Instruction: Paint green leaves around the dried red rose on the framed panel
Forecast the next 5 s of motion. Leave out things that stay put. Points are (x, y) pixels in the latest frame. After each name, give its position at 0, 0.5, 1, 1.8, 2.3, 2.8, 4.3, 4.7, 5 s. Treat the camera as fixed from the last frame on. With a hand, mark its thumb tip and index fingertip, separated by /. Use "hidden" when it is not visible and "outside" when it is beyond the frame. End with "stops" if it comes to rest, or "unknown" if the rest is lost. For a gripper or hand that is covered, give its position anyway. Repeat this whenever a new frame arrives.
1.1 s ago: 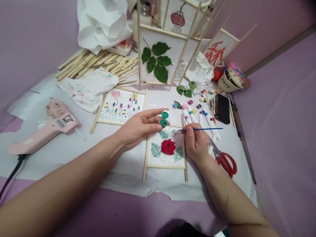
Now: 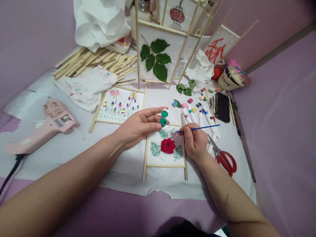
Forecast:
thin blue paintbrush: (196, 129) (198, 129) (197, 129) (202, 128) (201, 128) (197, 127) (216, 145) (215, 146) (214, 147)
small green paint pot with flip lid: (163, 119) (164, 119) (164, 119) (164, 118) (164, 119) (164, 119) (167, 126) (169, 129) (168, 129)
left hand: (164, 126)/(167, 109) (165, 126)/(167, 109) (165, 125)/(166, 109) (165, 126)/(167, 109) (165, 126)/(166, 109) (165, 126)/(166, 109) (167, 134)/(170, 116) (168, 139)/(173, 121) (168, 139)/(173, 121)
right hand: (186, 128)/(181, 132) (187, 128)/(181, 132) (186, 128)/(181, 131) (191, 126)/(185, 129) (190, 126)/(184, 129) (188, 127)/(183, 130) (207, 142)/(199, 135) unknown

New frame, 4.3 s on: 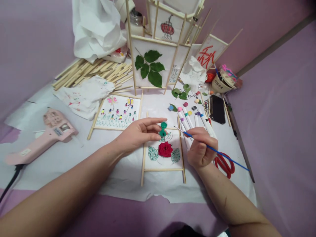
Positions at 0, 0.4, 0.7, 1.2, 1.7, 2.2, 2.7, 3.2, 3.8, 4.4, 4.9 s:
thin blue paintbrush: (209, 147) (208, 148) (207, 149) (199, 131) (195, 130) (196, 129) (196, 130) (194, 130) stops

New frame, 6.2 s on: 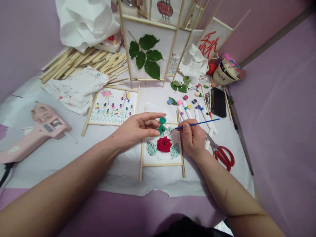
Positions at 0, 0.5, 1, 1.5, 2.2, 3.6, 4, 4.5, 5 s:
thin blue paintbrush: (195, 124) (192, 124) (192, 124) (193, 124) (194, 125) (196, 126) (200, 125) (201, 121) (196, 121)
right hand: (185, 125)/(179, 128) (183, 125)/(178, 127) (182, 125)/(178, 127) (184, 125)/(178, 128) (184, 125)/(179, 129) (187, 125)/(179, 128) (190, 125)/(183, 129) (192, 119)/(187, 124) (190, 120)/(185, 125)

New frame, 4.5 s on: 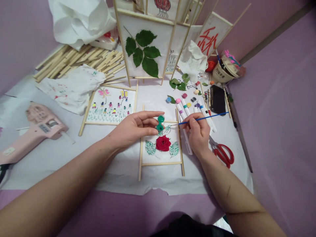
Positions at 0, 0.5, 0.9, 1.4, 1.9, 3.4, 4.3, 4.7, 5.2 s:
thin blue paintbrush: (199, 119) (195, 119) (194, 119) (199, 123) (194, 125) (198, 122) (193, 126) (192, 126) (216, 134)
right hand: (191, 117)/(186, 122) (189, 118)/(184, 123) (187, 119)/(182, 123) (189, 122)/(182, 127) (183, 124)/(179, 127) (188, 122)/(182, 128) (182, 125)/(178, 128) (182, 125)/(178, 129) (204, 131)/(196, 131)

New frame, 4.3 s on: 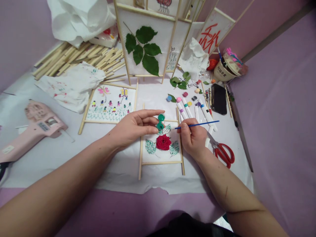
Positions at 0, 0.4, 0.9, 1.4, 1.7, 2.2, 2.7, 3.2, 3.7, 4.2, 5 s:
thin blue paintbrush: (194, 125) (193, 124) (218, 133) (205, 139) (204, 139) (207, 122) (195, 122) stops
right hand: (183, 124)/(178, 127) (183, 124)/(179, 127) (205, 130)/(197, 130) (192, 139)/(187, 133) (190, 138)/(184, 133) (199, 120)/(191, 124) (186, 121)/(180, 126) (185, 121)/(179, 126) stops

